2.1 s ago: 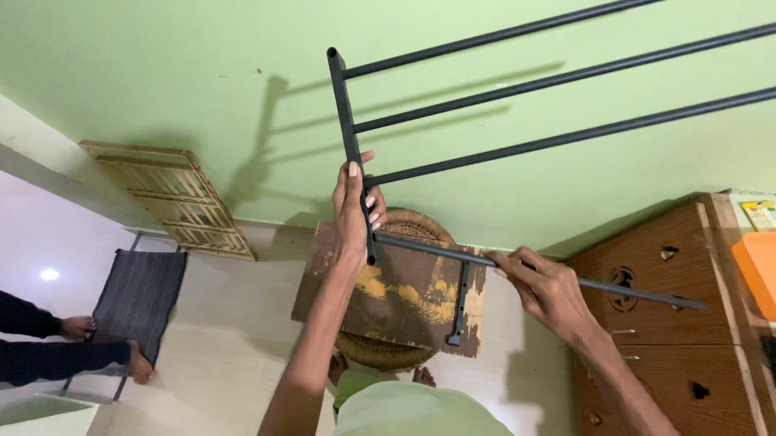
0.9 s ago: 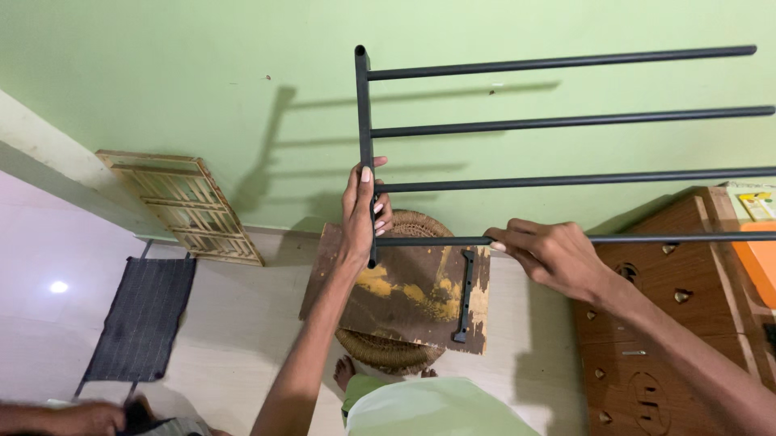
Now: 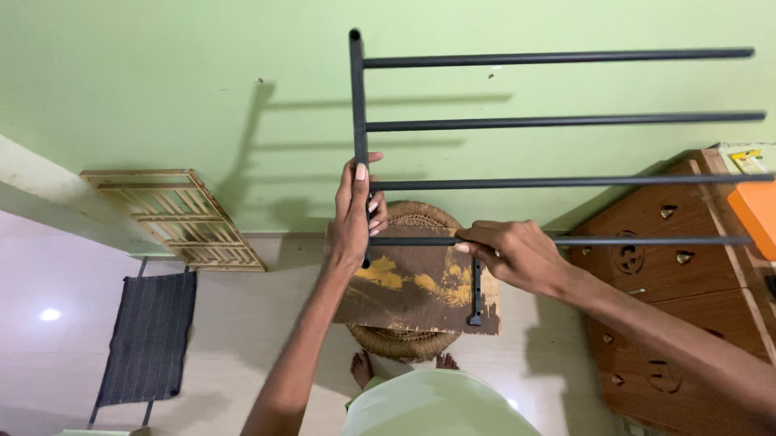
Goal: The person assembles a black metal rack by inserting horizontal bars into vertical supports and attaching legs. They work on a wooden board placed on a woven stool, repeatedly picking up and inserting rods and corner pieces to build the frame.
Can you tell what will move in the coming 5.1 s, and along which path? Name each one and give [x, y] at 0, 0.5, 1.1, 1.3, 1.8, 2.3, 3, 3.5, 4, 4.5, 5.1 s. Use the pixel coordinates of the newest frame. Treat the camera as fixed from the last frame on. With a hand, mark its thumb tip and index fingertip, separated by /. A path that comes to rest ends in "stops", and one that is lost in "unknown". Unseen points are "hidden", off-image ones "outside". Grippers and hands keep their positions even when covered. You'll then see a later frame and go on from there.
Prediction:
black rack frame with rods: [527, 122] [516, 111] [526, 120] [501, 111] [530, 111] [528, 108] [510, 130] [466, 149] [420, 216] [395, 224] [410, 259]
black metal rod: [560, 241] [566, 226] [567, 233] [560, 221] [576, 230] [578, 225] [547, 237] [522, 230] [450, 293] [422, 302] [417, 321]
left hand: [361, 171]/[384, 161] [353, 170]/[376, 161] [354, 169]/[379, 162] [349, 165]/[369, 154] [362, 163]/[386, 158] [360, 166]/[381, 159] [360, 177]/[382, 171] [349, 203]/[363, 192] [317, 250]/[332, 241] [283, 257]/[301, 250] [327, 271]/[331, 268]
right hand: [480, 247]/[464, 239] [473, 234]/[448, 219] [451, 247]/[451, 245] [446, 245]/[441, 219] [456, 241]/[451, 232] [458, 235]/[433, 223] [430, 250]/[427, 247] [435, 264]/[434, 244] [619, 224]/[564, 222] [556, 224]/[525, 223] [510, 266]/[501, 269]

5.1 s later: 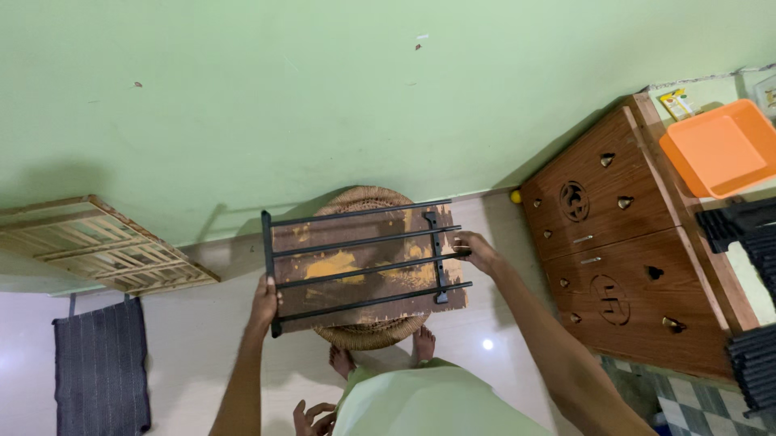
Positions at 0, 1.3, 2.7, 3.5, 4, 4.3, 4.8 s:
black rack frame with rods: [358, 242] [389, 239] [377, 258] [372, 251] [377, 247] [381, 252] [384, 253]
black metal rod: [376, 302] [414, 304] hidden [391, 305] [395, 304] [398, 307] [401, 312]
black plastic side bracket: [436, 257] [436, 257] [436, 257] [436, 257] [442, 264] [446, 274] [424, 217]
left hand: [272, 272]/[277, 267] [339, 287]/[342, 290] [385, 252]/[362, 219] [378, 257]/[350, 218] [381, 258]/[356, 216] [387, 258]/[365, 216] [367, 243]/[378, 217]
right hand: [454, 231]/[447, 234] [474, 286]/[460, 276] [407, 327]/[401, 284] [434, 309]/[424, 295] [437, 309]/[447, 300] [441, 305]/[441, 290] [437, 271]/[425, 270]

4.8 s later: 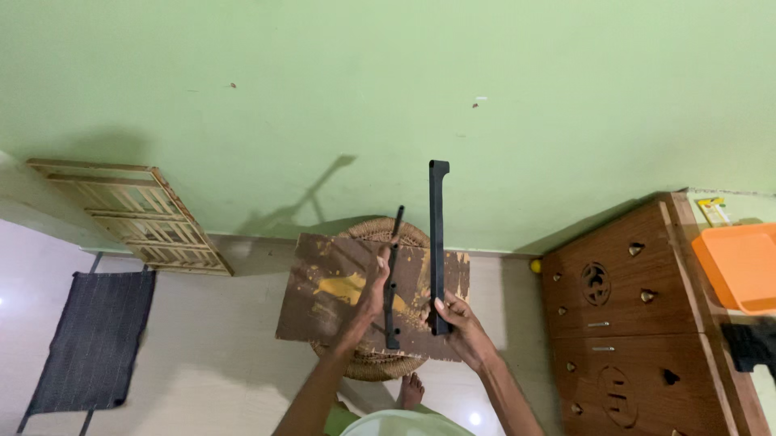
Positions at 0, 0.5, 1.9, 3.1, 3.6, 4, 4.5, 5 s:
black plastic side bracket: [436, 247] [417, 249] [402, 244] [406, 242] stops
left hand: [377, 260]/[394, 239] [402, 223]/[403, 207] [411, 214]/[418, 208] [409, 219]/[414, 195] [409, 249]/[411, 239] [408, 252]/[413, 239] [415, 248]/[419, 237] [414, 248]/[416, 234]
right hand: [437, 303]/[427, 299] [452, 290]/[438, 303] [437, 292]/[440, 280] [427, 292]/[429, 295] [425, 288]/[426, 295] [426, 290]/[425, 300] [424, 295]/[427, 296] [422, 294]/[431, 295]

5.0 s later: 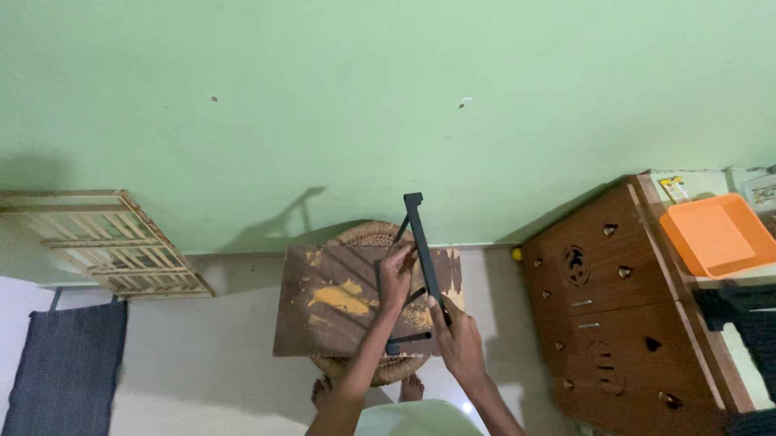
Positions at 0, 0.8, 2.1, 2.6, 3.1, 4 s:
black rack frame with rods: [395, 272] [401, 274] [411, 279] [397, 287] [373, 290] [371, 295]
black metal rod: [410, 338] [413, 337] [426, 337] [400, 348] [377, 343] [385, 352]
black plastic side bracket: [426, 257] [428, 259] [460, 264] [484, 292] [454, 289] [454, 296]
left hand: [415, 255]/[416, 240] [417, 258]/[419, 242] [452, 294]/[459, 284] [462, 304]/[471, 291] [436, 312]/[448, 299] [449, 312]/[449, 308]
right hand: [432, 303]/[438, 302] [432, 305]/[437, 301] [468, 311]/[467, 321] [492, 318]/[473, 320] [459, 320]/[457, 313] [463, 324]/[454, 315]

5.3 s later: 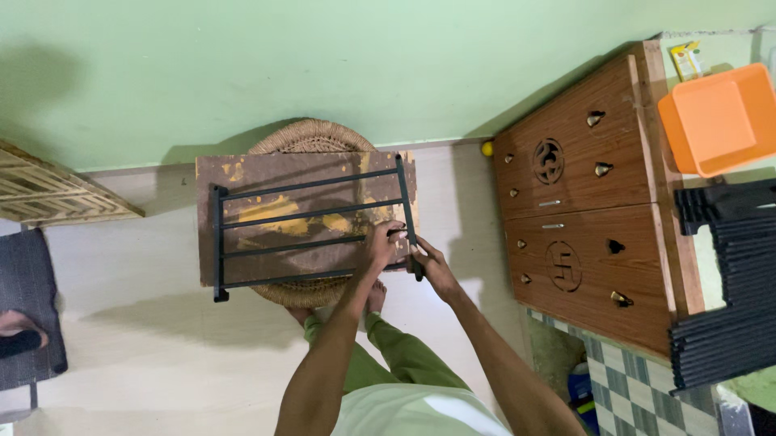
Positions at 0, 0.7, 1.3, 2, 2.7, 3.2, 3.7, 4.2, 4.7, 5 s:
black rack frame with rods: [306, 214] [299, 208] [299, 220] [297, 219] [289, 211] [289, 218] [291, 225] [293, 218] [291, 222] [291, 227]
black metal rod: [315, 275] [312, 262] [312, 269] [299, 266] stops
black plastic side bracket: [409, 217] [394, 210] [392, 221] stops
left hand: [402, 232]/[402, 224] [387, 225]/[390, 217] [378, 215]/[378, 205] [370, 215]/[378, 203] [367, 211]/[375, 199] [368, 226]/[377, 213] [380, 240]/[381, 232] [380, 235]/[384, 226] [377, 234]/[378, 227] [378, 240]/[379, 234]
right hand: [413, 251]/[410, 236] [401, 235]/[398, 229] [395, 217]/[398, 207] [388, 213]/[387, 208] [388, 216]/[388, 207] [390, 215]/[390, 208] [390, 225]/[389, 213] stops

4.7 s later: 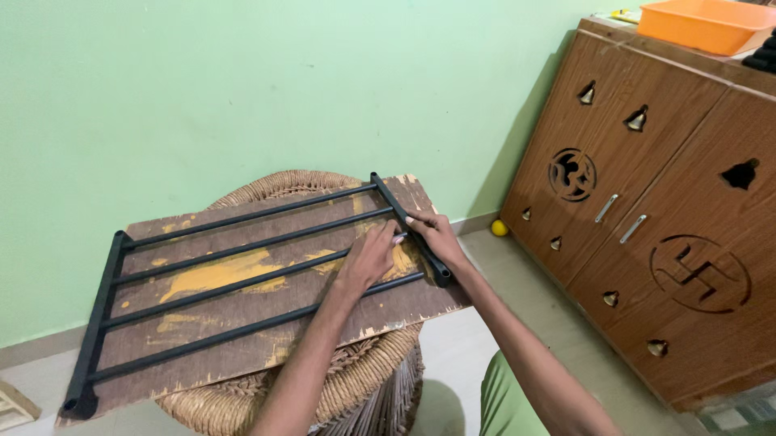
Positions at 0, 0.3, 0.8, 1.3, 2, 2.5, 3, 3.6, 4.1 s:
black rack frame with rods: [252, 246] [250, 247] [253, 249] [251, 247] [239, 250] [241, 248] [242, 254] [237, 252] [243, 250]
left hand: [393, 240]/[391, 229] [398, 242]/[396, 233] [401, 244]/[398, 235] [372, 208]/[373, 202] [372, 186]/[371, 182] [371, 187]/[371, 184] [364, 188]/[368, 183] [361, 188]/[371, 179] [367, 183]/[367, 178]

